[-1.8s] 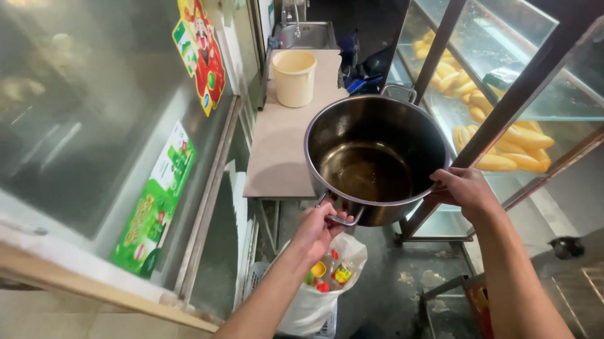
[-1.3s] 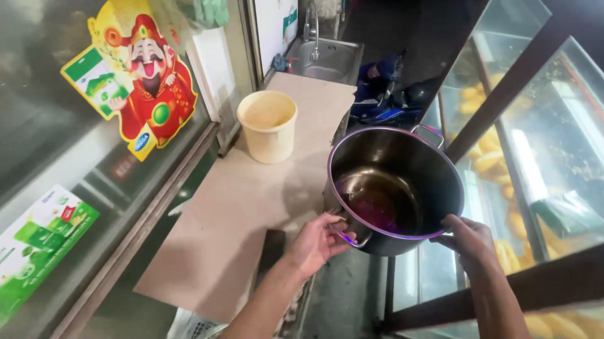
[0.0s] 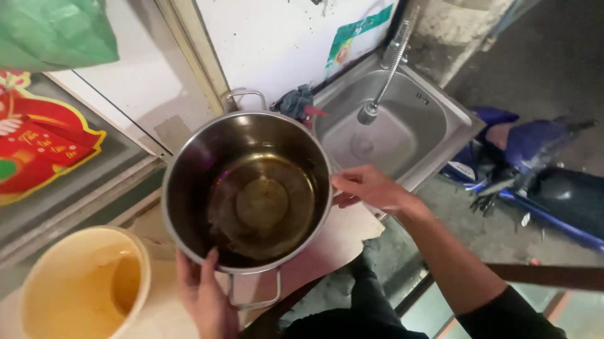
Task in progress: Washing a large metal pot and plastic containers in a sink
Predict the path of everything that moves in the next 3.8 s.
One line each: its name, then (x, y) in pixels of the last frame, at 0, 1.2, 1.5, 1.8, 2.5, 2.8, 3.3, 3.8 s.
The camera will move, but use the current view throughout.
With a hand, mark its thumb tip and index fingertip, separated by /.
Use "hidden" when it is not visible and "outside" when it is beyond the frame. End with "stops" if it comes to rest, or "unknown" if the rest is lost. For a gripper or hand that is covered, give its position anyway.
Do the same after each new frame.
large steel pot with two handles: (248, 193) (250, 192) (260, 187) (319, 144) (394, 121) (397, 125) (405, 119) (407, 116)
flexible chrome faucet hose with spray head: (389, 75) (389, 75) (389, 75) (384, 61) (373, 66) (373, 66) (412, 49) (405, 54)
left hand: (213, 254)/(187, 236) (225, 255)/(197, 245) (228, 237)/(201, 221) (305, 196)/(271, 179) (377, 159)/(342, 141) (375, 163)/(341, 145) (378, 151)/(352, 132) (389, 131)/(364, 112)
right hand: (340, 182)/(330, 185) (374, 74)/(368, 81) (351, 69)/(343, 75) (379, 115)/(365, 111) (399, 55)/(402, 31) (396, 89)/(386, 79) (398, 92)/(388, 94) (402, 108)/(391, 108)

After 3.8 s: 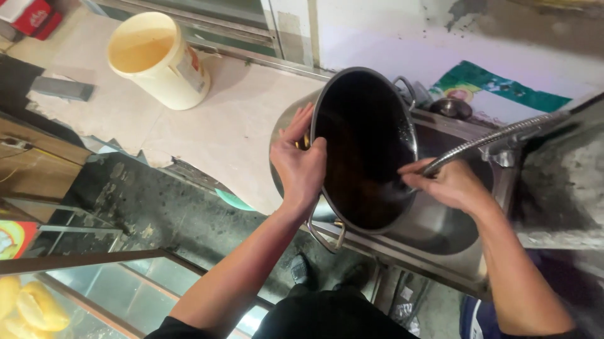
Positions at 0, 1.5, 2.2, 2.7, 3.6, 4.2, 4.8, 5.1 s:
large steel pot with two handles: (349, 153) (373, 150) (362, 134) (379, 129) (352, 130) (340, 136) (326, 142) (321, 144)
flexible chrome faucet hose with spray head: (481, 142) (486, 144) (514, 135) (514, 135) (484, 140) (461, 141) stops
left hand: (317, 141)/(318, 106) (349, 146)/(354, 110) (403, 171)/(423, 137) (439, 189)/(471, 166) (313, 145)/(317, 106) (282, 141)/(273, 102) (262, 146)/(254, 111) (253, 149)/(246, 115)
right hand: (412, 176)/(409, 169) (405, 176)/(399, 165) (368, 207)/(357, 202) (371, 212)/(354, 202) (424, 183)/(425, 162) (471, 164)/(483, 151) (481, 168)/(501, 164) (484, 170)/(502, 165)

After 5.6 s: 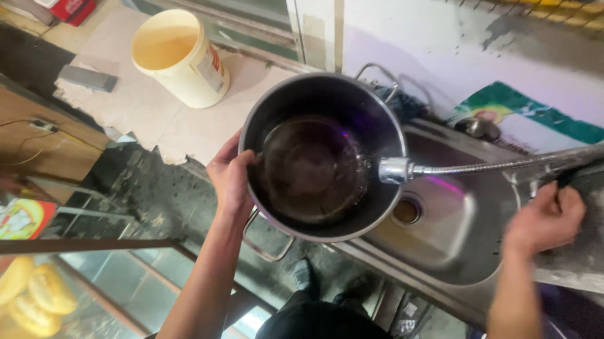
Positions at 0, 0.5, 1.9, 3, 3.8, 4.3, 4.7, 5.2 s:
large steel pot with two handles: (324, 158) (324, 159) (277, 128) (259, 122) (246, 116) (259, 120) (264, 115) (287, 110)
blue-grey dishcloth: (404, 104) hidden hidden (266, 124) (326, 185) (327, 127) (226, 131) (333, 104)
left hand: (253, 160)/(250, 127) (253, 158)/(249, 126) (219, 102)/(224, 86) (215, 100)/(224, 82) (209, 98)/(217, 82) (218, 100)/(225, 86) (217, 98)/(224, 83) (237, 79)/(247, 63)
right hand: (545, 188)/(552, 190) (390, 118)/(392, 103) unknown

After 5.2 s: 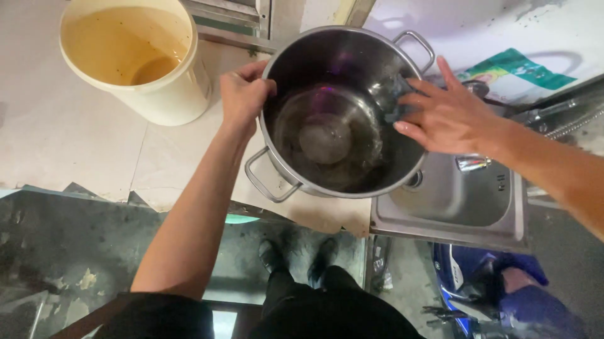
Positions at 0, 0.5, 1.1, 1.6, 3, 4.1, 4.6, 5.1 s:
large steel pot with two handles: (343, 113) (330, 105) (358, 89) (363, 93) (340, 125) (342, 124) stops
blue-grey dishcloth: (396, 97) (332, 164) (372, 84) (333, 102) (355, 180) (326, 60) (288, 160) (335, 116)
left hand: (268, 83)/(270, 61) (282, 139)/(251, 119) (293, 64)/(296, 18) (298, 57)/(305, 10) (262, 90)/(264, 67) (262, 88)/(260, 71) (267, 72)/(271, 66) (266, 86)/(255, 71)
right hand: (400, 139)/(406, 135) (323, 173)/(329, 177) (383, 118)/(371, 104) (337, 141)/(326, 117) (371, 182)/(360, 181) (338, 54)/(332, 51) (293, 161)/(282, 145) (360, 123)/(339, 98)

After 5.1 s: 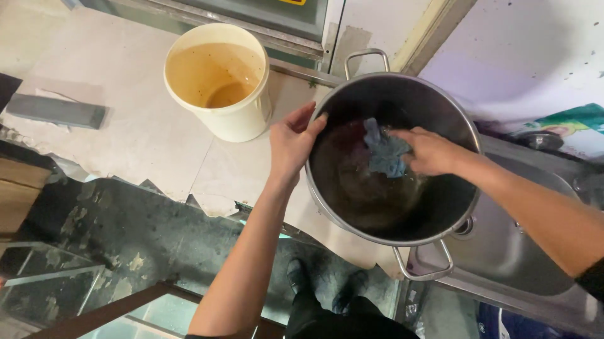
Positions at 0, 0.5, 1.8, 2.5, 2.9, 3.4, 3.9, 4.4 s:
large steel pot with two handles: (393, 160) (393, 160) (396, 160) (399, 155) (392, 138) (404, 132) (394, 132) (389, 151)
blue-grey dishcloth: (385, 151) (332, 170) (434, 87) (419, 96) (453, 55) (417, 119) (391, 167) (386, 173)
left hand: (323, 119)/(315, 104) (313, 136)/(314, 115) (318, 145)/(316, 127) (326, 139)/(325, 114) (376, 78)/(381, 55) (369, 89)/(377, 61) (337, 97)/(340, 79) (321, 121)/(320, 109)
right hand: (410, 161)/(392, 134) (336, 179)/(325, 175) (447, 119)/(451, 84) (429, 110)/(425, 84) (417, 99)/(411, 93) (340, 195)/(333, 191) (400, 178)/(383, 172) (393, 190)/(380, 179)

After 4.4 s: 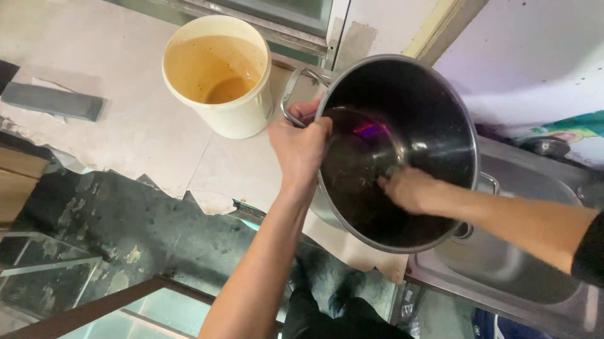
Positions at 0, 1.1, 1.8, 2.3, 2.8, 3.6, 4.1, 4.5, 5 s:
large steel pot with two handles: (394, 154) (414, 168) (457, 177) (396, 163) (440, 176) outside outside (581, 245) (560, 237)
flexible chrome faucet hose with spray head: outside outside outside outside outside outside (590, 180) (590, 180) outside
blue-grey dishcloth: (389, 175) hidden (421, 112) (469, 117) (439, 111) stops
left hand: (326, 122)/(325, 108) (350, 132)/(350, 116) (398, 139)/(397, 121) (328, 133)/(320, 118) (390, 140)/(393, 119) outside outside (539, 218)/(529, 196) (521, 199)/(509, 178)
right hand: (396, 193)/(382, 181) (349, 201)/(341, 195) (476, 94)/(470, 139) (520, 108)/(518, 98) (563, 170)/(562, 158) (537, 210)/(522, 197) (573, 215)/(578, 200) (586, 216)/(598, 198) (598, 227)/(572, 207)

